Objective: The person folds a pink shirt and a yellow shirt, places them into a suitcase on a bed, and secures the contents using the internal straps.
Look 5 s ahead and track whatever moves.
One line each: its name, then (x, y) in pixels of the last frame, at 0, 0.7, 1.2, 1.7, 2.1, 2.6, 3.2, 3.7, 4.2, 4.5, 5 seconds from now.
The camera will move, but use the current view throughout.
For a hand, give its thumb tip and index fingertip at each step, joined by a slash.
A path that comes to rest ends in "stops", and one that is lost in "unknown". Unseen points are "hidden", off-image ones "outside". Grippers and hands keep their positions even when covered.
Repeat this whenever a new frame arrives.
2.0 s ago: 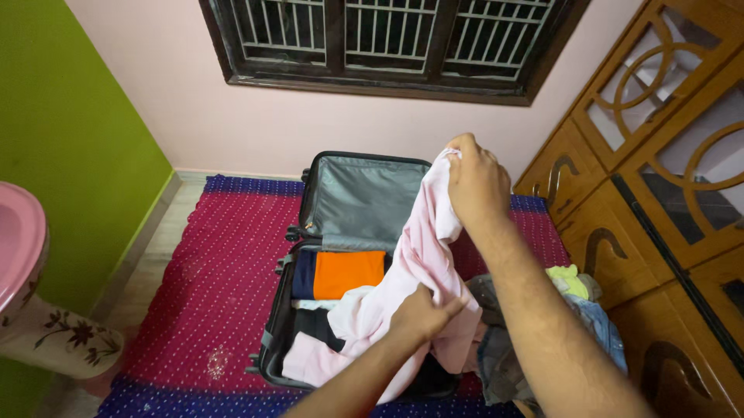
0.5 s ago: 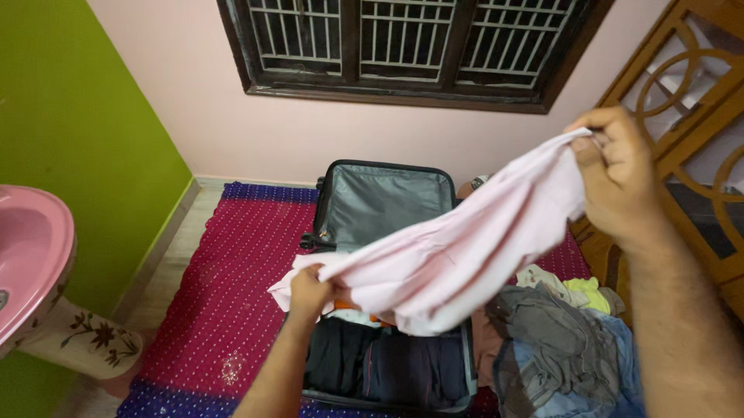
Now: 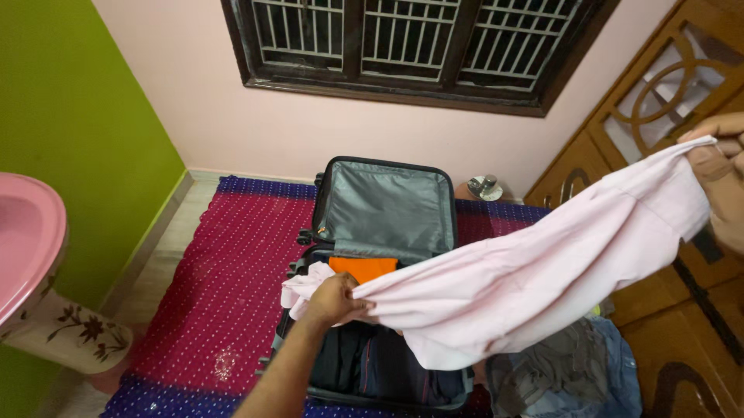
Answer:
pale pink shirt: (517, 279) (517, 305) (523, 304) (517, 309) (513, 321) (474, 333) (423, 266) (408, 76) (386, 185) (386, 252) (379, 263)
left hand: (370, 308)/(353, 297) (365, 309)/(362, 316) (366, 328)/(368, 315) (376, 376)/(373, 349) (360, 340)/(358, 329) (340, 323)/(345, 300) (302, 195)/(305, 191) (235, 30)/(239, 28) (258, 160)/(255, 162) (261, 206)/(263, 201) (284, 196)/(283, 192)
right hand: (696, 152)/(691, 147) (696, 183)/(691, 179) (685, 184)/(681, 186) (683, 189)/(677, 184) (683, 201)/(676, 191) (601, 233)/(584, 219) (513, 226)/(501, 224) outside (480, 234)/(476, 220) (452, 335)/(433, 326) (429, 375)/(418, 363)

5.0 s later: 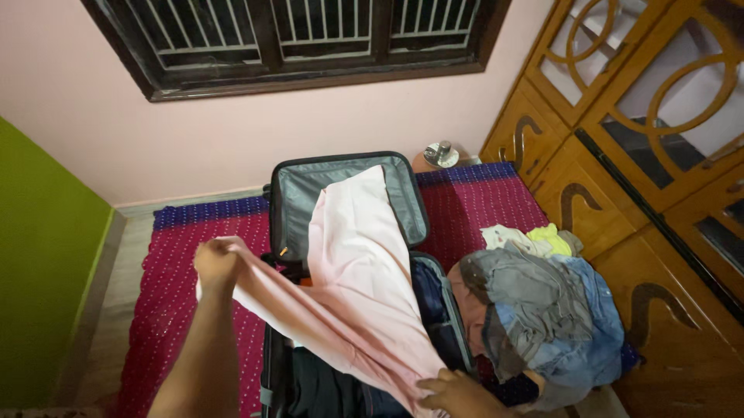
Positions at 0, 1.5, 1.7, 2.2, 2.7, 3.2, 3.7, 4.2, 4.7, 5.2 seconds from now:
pale pink shirt: (355, 302) (352, 268) (358, 263) (362, 264) (363, 261) (352, 256) (360, 275) (363, 283) stops
left hand: (227, 250)/(226, 245) (359, 255)/(349, 240) (361, 264)/(345, 247) (364, 266)/(348, 246) (368, 266)/(352, 246) (365, 285)/(357, 265) (381, 334)/(374, 329) (388, 357)/(385, 350) (388, 381)/(383, 363) (386, 390)/(381, 367)
right hand: outside/(422, 406) (359, 240)/(353, 235) (347, 235)/(337, 233) (341, 234)/(330, 227) (364, 218)/(367, 203) (373, 284)/(366, 266) (376, 347)/(371, 325) (381, 367)/(378, 351) (390, 387)/(393, 381) (392, 400)/(389, 390)

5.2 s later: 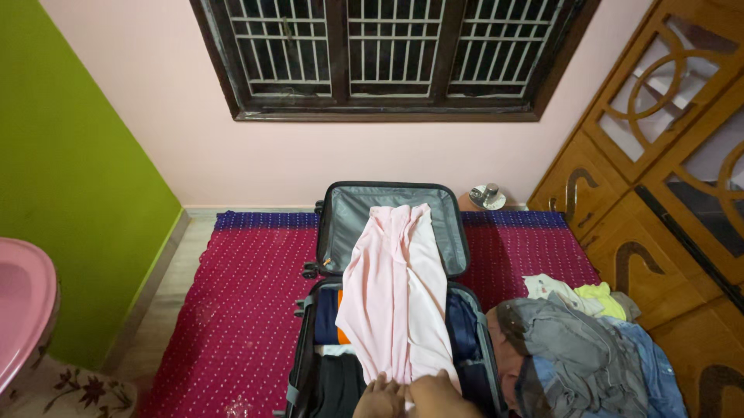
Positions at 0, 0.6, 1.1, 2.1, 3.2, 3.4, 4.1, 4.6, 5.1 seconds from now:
pale pink shirt: (395, 302) (392, 306) (395, 310) (395, 307) (397, 314) (395, 319) (395, 321) (393, 323) (390, 332)
left hand: (408, 403)/(405, 381) (385, 371)/(381, 368) (389, 379)/(386, 374) (408, 392)/(379, 379) (391, 404)/(377, 381) (385, 413)/(382, 387) outside/(385, 393) outside/(392, 398) outside/(389, 393)
right hand: (413, 411)/(411, 401) (452, 392)/(434, 349) (433, 383)/(427, 371) (439, 377)/(448, 372) (437, 391)/(440, 364) (437, 400)/(435, 367) outside/(407, 380) (431, 380)/(454, 357) (440, 409)/(435, 382)

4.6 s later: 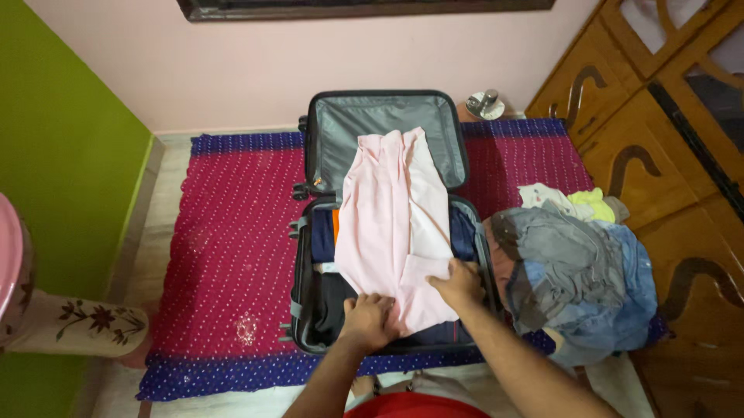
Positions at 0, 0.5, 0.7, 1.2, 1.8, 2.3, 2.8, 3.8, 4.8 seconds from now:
pale pink shirt: (393, 235) (391, 243) (395, 250) (400, 258) (407, 264) (414, 264) (416, 256) (408, 232) (395, 224)
left hand: (400, 332)/(392, 302) (406, 335)/(391, 298) (393, 320)/(397, 311) (427, 372)/(418, 363) (458, 396)/(443, 370) (432, 372)/(415, 368) (416, 348)/(423, 352) (397, 310)/(395, 303) (396, 340)/(384, 268)
right hand: (429, 285)/(452, 264) (439, 310)/(434, 288) (444, 355)/(433, 345) (410, 304)/(403, 295) (410, 284)/(407, 262) (431, 295)/(405, 283) (458, 344)/(426, 332) (425, 293)/(419, 283) (426, 299)/(416, 281)

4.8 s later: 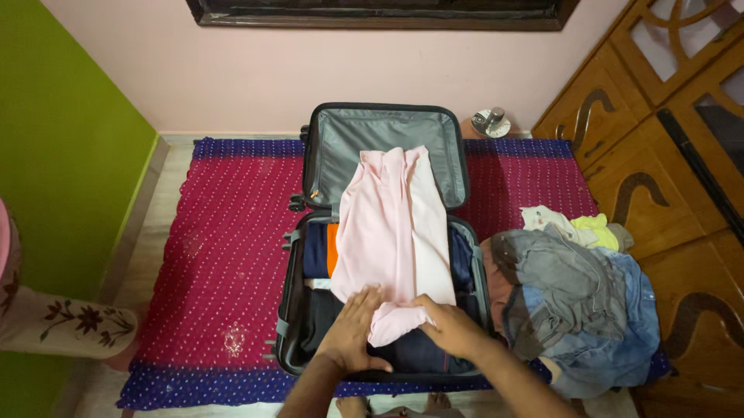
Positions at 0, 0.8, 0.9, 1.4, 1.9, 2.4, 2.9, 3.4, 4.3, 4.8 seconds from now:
pale pink shirt: (393, 246) (387, 249) (386, 254) (392, 247) (392, 241) (395, 246) (393, 263) (394, 255) (389, 258) (384, 268)
left hand: (389, 368)/(379, 292) (385, 337)/(369, 303) (382, 354)/(378, 324) (379, 336)/(369, 290) (378, 292)/(356, 276) (376, 292)/(351, 273) (373, 304)/(369, 291) (359, 324)/(373, 293) (357, 280)/(336, 280) (351, 291)/(330, 274)
right hand: (421, 326)/(412, 306) (425, 337)/(422, 304) (426, 342)/(423, 321) (418, 332)/(420, 306) (419, 297)/(440, 277) (411, 300)/(429, 274) (405, 347)/(390, 310) (412, 318)/(396, 293) (423, 275)/(428, 271) (414, 314)/(416, 287)

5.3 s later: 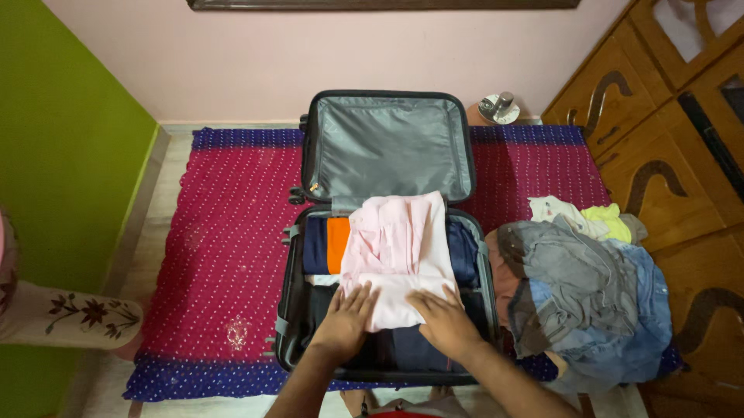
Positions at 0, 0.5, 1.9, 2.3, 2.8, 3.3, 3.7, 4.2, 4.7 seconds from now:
pale pink shirt: (398, 265) (400, 274) (402, 288) (373, 317) (367, 321) (370, 326) stops
left hand: (366, 327)/(376, 285) (358, 283)/(339, 277) (376, 273)/(362, 272) (344, 299)/(322, 283) (379, 332)/(368, 285) (369, 369)/(365, 293) (368, 367)/(370, 296) stops
right hand: (424, 327)/(408, 296) (433, 305)/(442, 275) (432, 285)/(436, 289) (402, 316)/(401, 305) (371, 328)/(370, 289) (369, 343)/(377, 295) (373, 349)/(379, 298) (372, 353)/(378, 297) (372, 359)/(379, 297)

